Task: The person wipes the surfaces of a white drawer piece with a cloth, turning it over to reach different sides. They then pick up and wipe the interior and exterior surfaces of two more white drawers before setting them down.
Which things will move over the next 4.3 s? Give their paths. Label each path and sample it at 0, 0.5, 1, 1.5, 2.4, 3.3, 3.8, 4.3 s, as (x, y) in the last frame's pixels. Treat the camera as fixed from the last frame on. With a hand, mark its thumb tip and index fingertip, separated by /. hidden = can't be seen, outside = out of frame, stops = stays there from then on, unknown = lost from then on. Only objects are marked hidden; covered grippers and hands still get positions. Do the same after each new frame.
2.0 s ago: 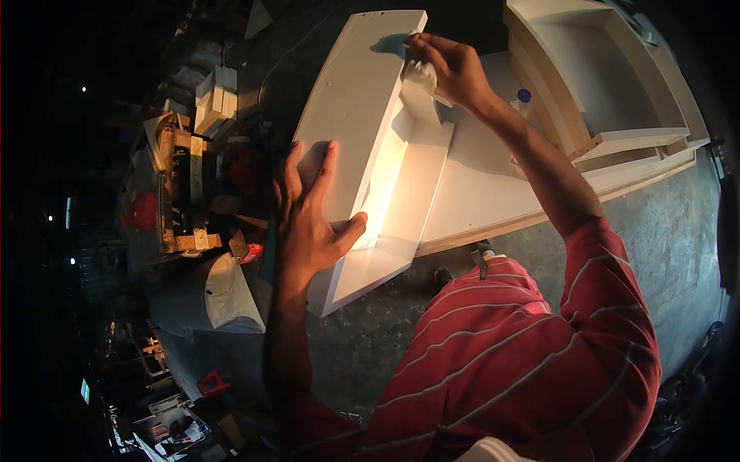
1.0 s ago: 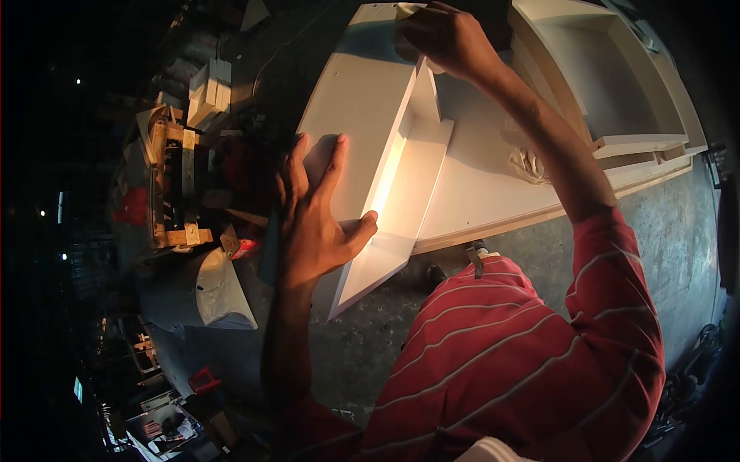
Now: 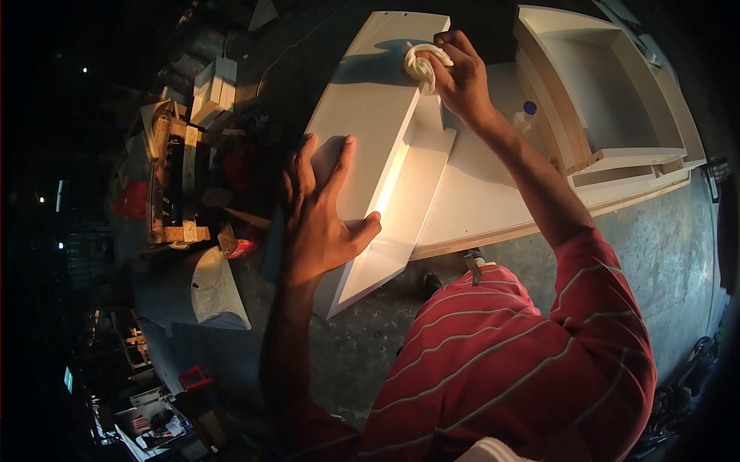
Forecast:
white wiping cloth: (423, 66) (422, 89) (484, 73) (424, 97) (433, 65) (424, 119) (432, 87) (432, 82)
right hand: (418, 55)/(420, 48) (423, 78)/(421, 68) (500, 58)/(484, 50) (421, 92)/(415, 72) (442, 57)/(426, 45) (430, 103)/(417, 101) (441, 75)/(425, 71) (437, 76)/(426, 67)

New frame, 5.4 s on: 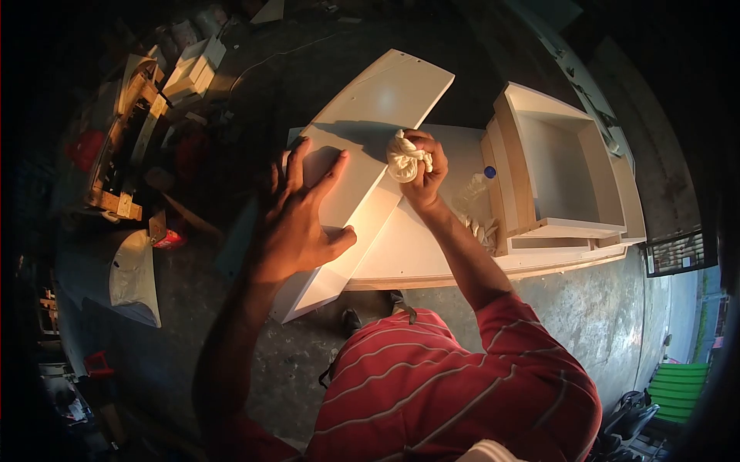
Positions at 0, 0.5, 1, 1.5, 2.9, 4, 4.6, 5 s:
white wiping cloth: (405, 157) (432, 118) (409, 151) (430, 127) (422, 113) (436, 83) (426, 117) (426, 105)
right hand: (417, 150)/(406, 142) (437, 98)/(436, 93) (411, 136)/(408, 134) (426, 110)/(429, 112) (412, 117)/(426, 100) (426, 96)/(443, 76) (417, 121)/(426, 97) (415, 114)/(429, 97)

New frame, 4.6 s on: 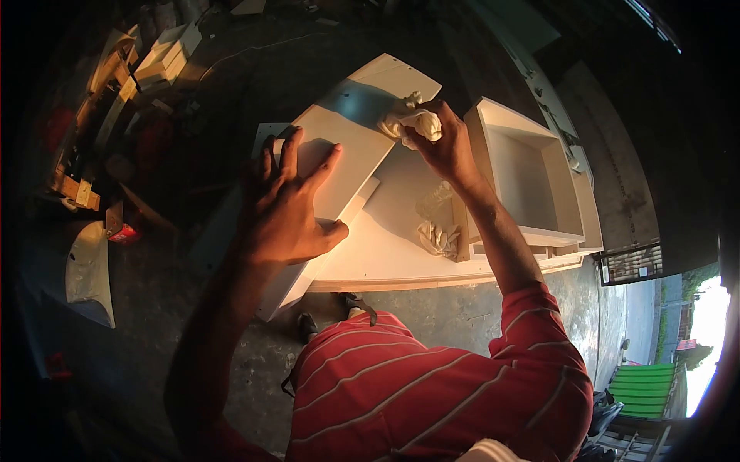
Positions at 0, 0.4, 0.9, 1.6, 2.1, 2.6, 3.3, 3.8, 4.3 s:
white drawer: (340, 177) (344, 176) (343, 178) (348, 178) (351, 175) (355, 173) (355, 180) (350, 178) (351, 172)
white wiping cloth: (414, 121) (415, 110) (413, 114) (404, 125) (460, 107) (418, 122) (424, 120) (426, 116) (428, 135)
right hand: (405, 124)/(416, 103) (404, 117)/(417, 103) (408, 116)/(417, 95) (398, 129)/(402, 103) (460, 102)/(468, 95) (400, 123)/(405, 111) (415, 114)/(411, 107) (413, 106)/(409, 101) (448, 123)/(428, 115)

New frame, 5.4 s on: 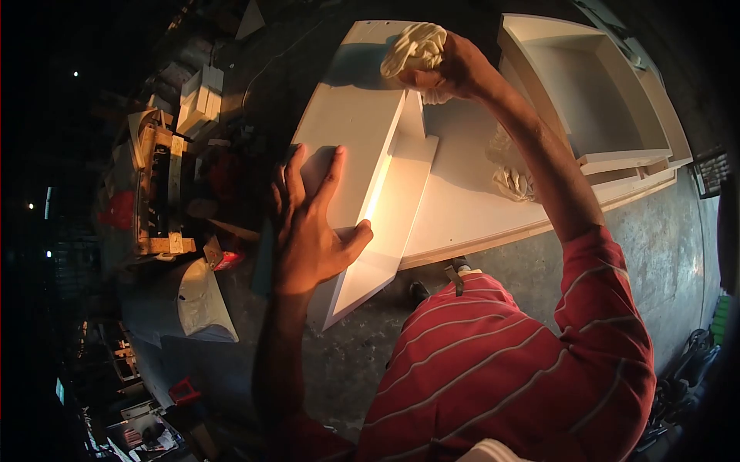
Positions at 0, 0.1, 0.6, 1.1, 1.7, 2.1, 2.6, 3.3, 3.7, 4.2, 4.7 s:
white drawer: (365, 171) (365, 170) (364, 170) (364, 171) (364, 168) (365, 164) (371, 165) (364, 177) (363, 179) (354, 181) (348, 184)
white wiping cloth: (415, 53) (415, 53) (414, 53) (413, 60) (480, 20) (371, 135) (416, 27) (373, 140) (400, 103) (384, 116) (377, 125)
right hand: (403, 78)/(407, 46) (401, 77)/(408, 47) (403, 77)/(409, 49) (401, 88)/(406, 52) (481, 6)/(470, 11) (372, 158)/(367, 141) (411, 36)/(414, 29) (374, 174)/(377, 165) (393, 124)/(387, 108) (377, 140)/(381, 137) (377, 162)/(376, 151)

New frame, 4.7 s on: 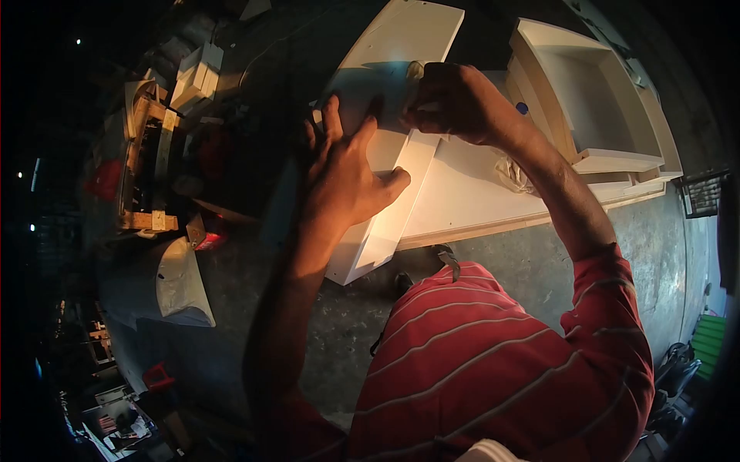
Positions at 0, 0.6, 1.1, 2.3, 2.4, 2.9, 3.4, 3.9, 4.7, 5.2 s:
white drawer: (379, 136) (369, 145) (366, 155) (363, 160) (363, 160) (363, 161) (363, 161) (362, 160) (363, 159) (372, 146)
white wiping cloth: (419, 81) (451, 100) (448, 106) (406, 72) (403, 77) (402, 76) (396, 81) (412, 75) (453, 63) (456, 57)
left hand: (397, 170)/(369, 108) (407, 160)/(380, 95) (405, 160)/(375, 95) (401, 163)/(374, 95) (400, 160)/(375, 96) (399, 160)/(374, 97) (398, 161)/(374, 96) (401, 164)/(373, 94) (399, 162)/(375, 93) (401, 163)/(380, 94)
right hand: (414, 116)/(413, 106) (418, 95)/(429, 88) (417, 100)/(422, 92) (427, 97)/(420, 100) (427, 99)/(419, 102) (429, 101)/(420, 104) (420, 113)/(413, 111) (428, 99)/(421, 97) (435, 64)/(427, 59) (425, 34)/(427, 27)

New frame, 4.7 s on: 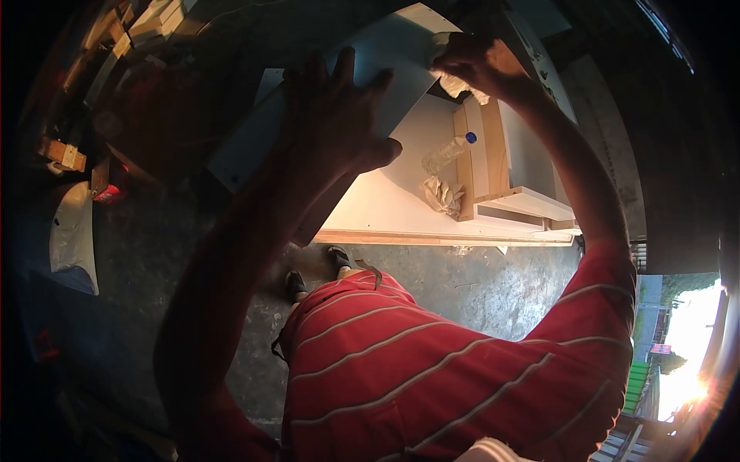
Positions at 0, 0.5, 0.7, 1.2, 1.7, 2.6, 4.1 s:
white drawer: (341, 122) (357, 113) (374, 106) (380, 107) (380, 111) (385, 95) (408, 95)
white wiping cloth: (453, 74) (450, 71) (421, 103) (422, 110) (438, 104) (477, 53) (329, 97)
left hand: (376, 137)/(383, 66) (377, 139)/(387, 69) (379, 139)/(390, 68) (375, 142)/(389, 71) (370, 135)/(393, 66) (369, 142)/(392, 68) (362, 136)/(344, 17)
right hand: (437, 68)/(433, 61) (437, 42)/(439, 37) (411, 77)/(415, 70) (427, 78)/(432, 75) (413, 101)/(419, 94) (418, 38)/(411, 20) (331, 95)/(309, 62)

